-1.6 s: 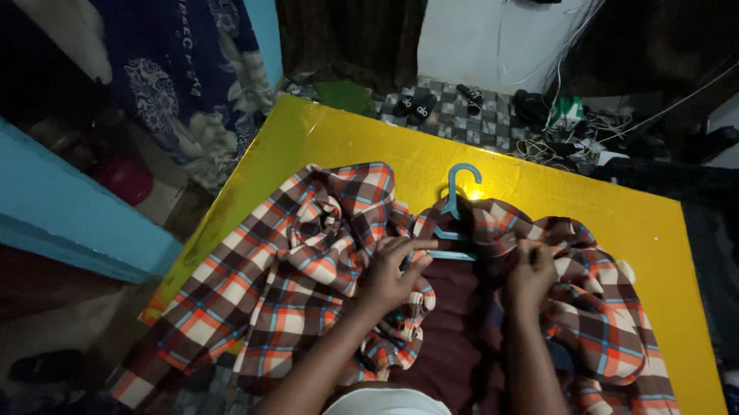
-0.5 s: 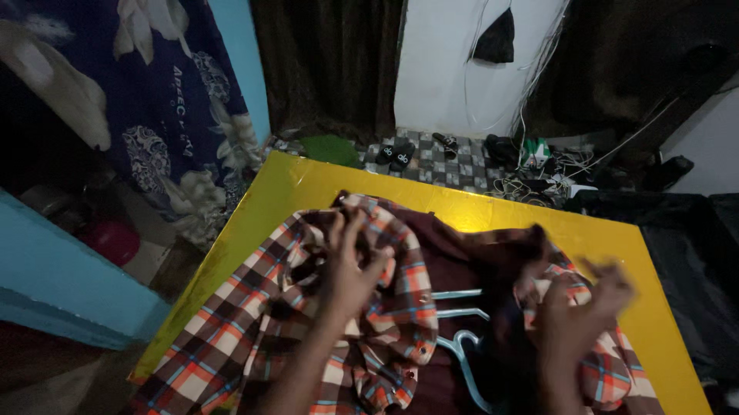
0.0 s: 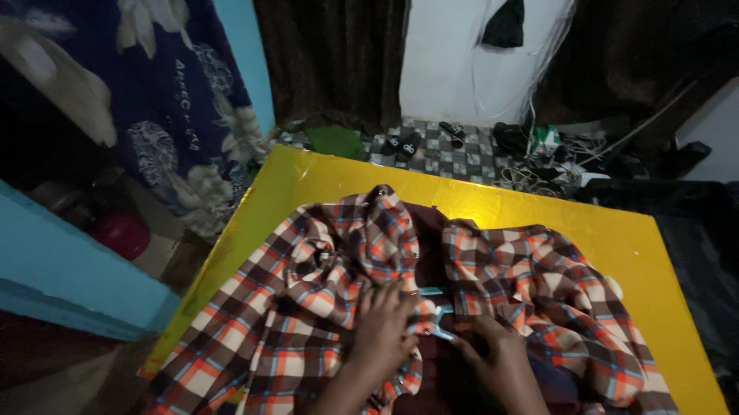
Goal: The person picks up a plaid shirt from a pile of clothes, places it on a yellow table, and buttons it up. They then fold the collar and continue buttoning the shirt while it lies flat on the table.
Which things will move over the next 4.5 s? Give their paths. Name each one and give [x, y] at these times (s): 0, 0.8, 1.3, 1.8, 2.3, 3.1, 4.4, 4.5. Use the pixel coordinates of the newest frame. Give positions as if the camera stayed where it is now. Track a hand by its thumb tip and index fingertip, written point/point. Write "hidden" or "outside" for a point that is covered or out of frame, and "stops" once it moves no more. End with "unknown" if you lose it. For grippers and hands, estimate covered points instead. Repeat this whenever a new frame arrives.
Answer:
brown, orange and cream plaid shirt: [416, 317] [423, 328] [426, 308] [452, 294] [437, 320] [441, 303] [438, 315] [434, 315]
light blue plastic hanger: [436, 311] [482, 257] [548, 342] hidden hidden hidden hidden hidden
left hand: [417, 332]/[414, 298] [266, 270]/[281, 286] [408, 286]/[406, 261] [418, 297]/[415, 268] [418, 304]/[408, 276] [396, 232]/[396, 219] [385, 406]/[390, 392] outside
right hand: [454, 341]/[460, 322] [614, 320]/[594, 306] [691, 378]/[657, 372] outside [585, 388]/[585, 371] [523, 337]/[572, 311] [623, 409]/[610, 394] [576, 398]/[574, 380]

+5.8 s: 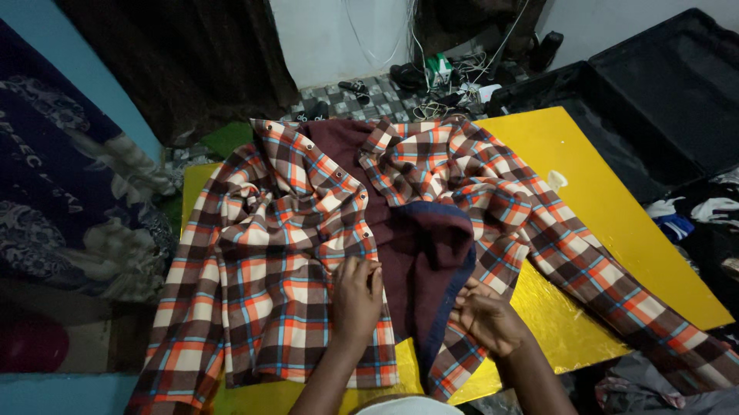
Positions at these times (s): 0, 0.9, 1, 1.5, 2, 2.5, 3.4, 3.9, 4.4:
left hand: [381, 271]/[376, 268] [372, 268]/[372, 264] [371, 271]/[370, 266] [383, 272]/[381, 270] [371, 274]/[372, 262] [378, 272]/[377, 267] [382, 267]/[380, 248] [378, 277]/[379, 258] [380, 273]/[374, 256]
right hand: [462, 301]/[450, 277] [458, 297]/[455, 276] [458, 297]/[454, 274] [442, 276]/[453, 266] [381, 270]/[390, 258] [386, 275]/[393, 262] [381, 282]/[384, 266] [385, 284]/[385, 268] [393, 267]/[394, 258]

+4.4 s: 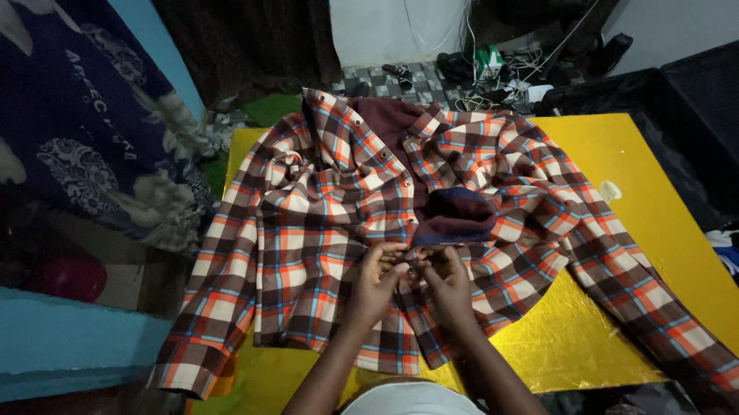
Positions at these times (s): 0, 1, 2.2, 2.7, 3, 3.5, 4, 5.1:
brown, orange and cream plaid shirt: [411, 233] [408, 252] [412, 252] [411, 251] [408, 250] [410, 248] [411, 251] [405, 256]
left hand: [408, 266]/[404, 248] [384, 331]/[358, 326] [400, 252]/[400, 250] [406, 259]/[408, 247] [404, 257]/[404, 251] [412, 265]/[408, 258] [407, 263]/[404, 254] [393, 297]/[379, 260]
right hand: [422, 262]/[423, 253] [442, 303]/[446, 303] [423, 260]/[430, 260] [411, 264]/[415, 260] [411, 267]/[411, 263] [407, 269]/[413, 267] [412, 270]/[414, 267] [426, 280]/[451, 272]

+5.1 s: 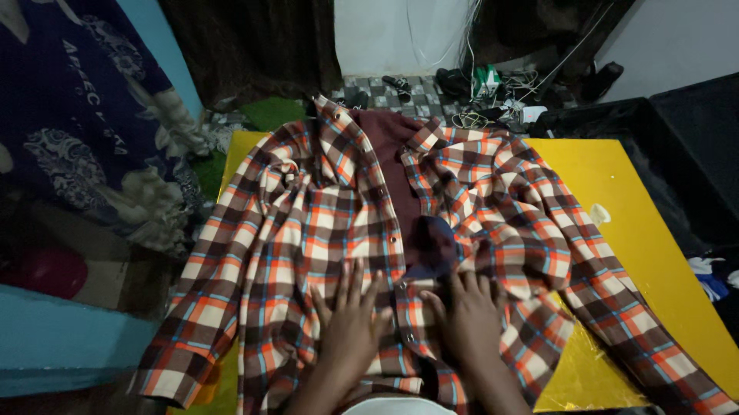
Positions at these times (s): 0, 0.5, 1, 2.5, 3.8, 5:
left hand: [391, 306]/[378, 268] [387, 313]/[367, 291] [401, 246]/[399, 238] [389, 239]/[395, 226] [396, 243]/[394, 246] [399, 247]/[383, 230]
right hand: [424, 291]/[450, 282] [457, 269]/[461, 270] [422, 239]/[429, 229] [404, 247]/[413, 244] [410, 250]/[406, 248] [411, 255]/[418, 235]

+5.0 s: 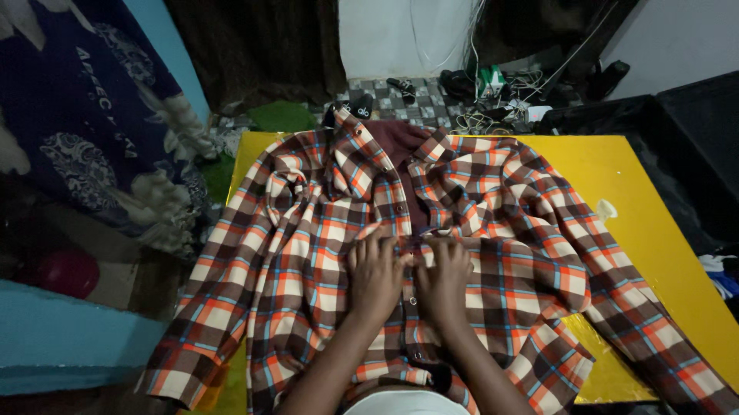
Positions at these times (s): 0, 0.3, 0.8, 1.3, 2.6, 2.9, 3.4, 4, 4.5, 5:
left hand: [409, 254]/[392, 236] [409, 296]/[379, 255] [408, 320]/[386, 308] [394, 247]/[395, 229] [398, 232]/[396, 230] [396, 234]/[394, 233] [397, 234]/[397, 231] [400, 232]/[397, 236] [397, 236]/[390, 223] [395, 237]/[386, 207]
right hand: [421, 262]/[428, 241] [413, 286]/[432, 248] [449, 311]/[451, 298] [433, 180]/[439, 184] [412, 233]/[409, 235] [406, 237]/[407, 233] [406, 243]/[405, 238] [404, 246]/[401, 241] [407, 238]/[408, 231] [411, 248]/[403, 229]

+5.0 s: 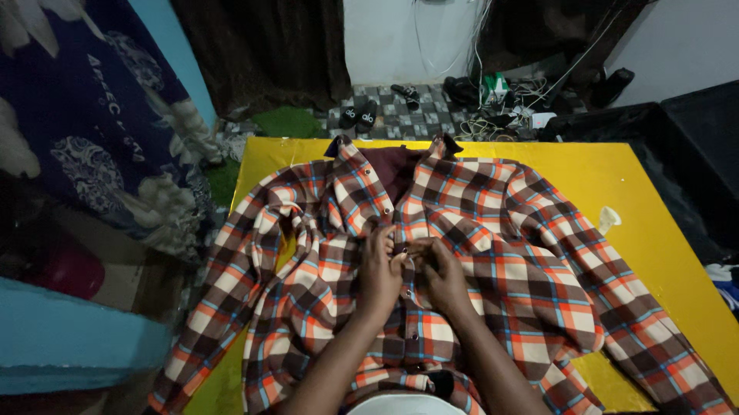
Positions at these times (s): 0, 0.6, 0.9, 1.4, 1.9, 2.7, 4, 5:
brown, orange and cream plaid shirt: [411, 287] [408, 291] [407, 304] [411, 304] [411, 304] [415, 301] [418, 301] [420, 317]
left hand: [403, 255]/[394, 225] [411, 277]/[375, 233] [407, 328]/[375, 272] [387, 257]/[387, 244] [395, 242]/[389, 244] [415, 239]/[406, 244] [418, 249]/[415, 246] [413, 302]/[403, 295]
right hand: [419, 265]/[411, 246] [420, 269]/[429, 244] [433, 305]/[440, 289] [399, 254]/[410, 241] [418, 246]/[416, 245] [424, 250]/[418, 248] [427, 259]/[431, 250] [448, 318]/[455, 305]

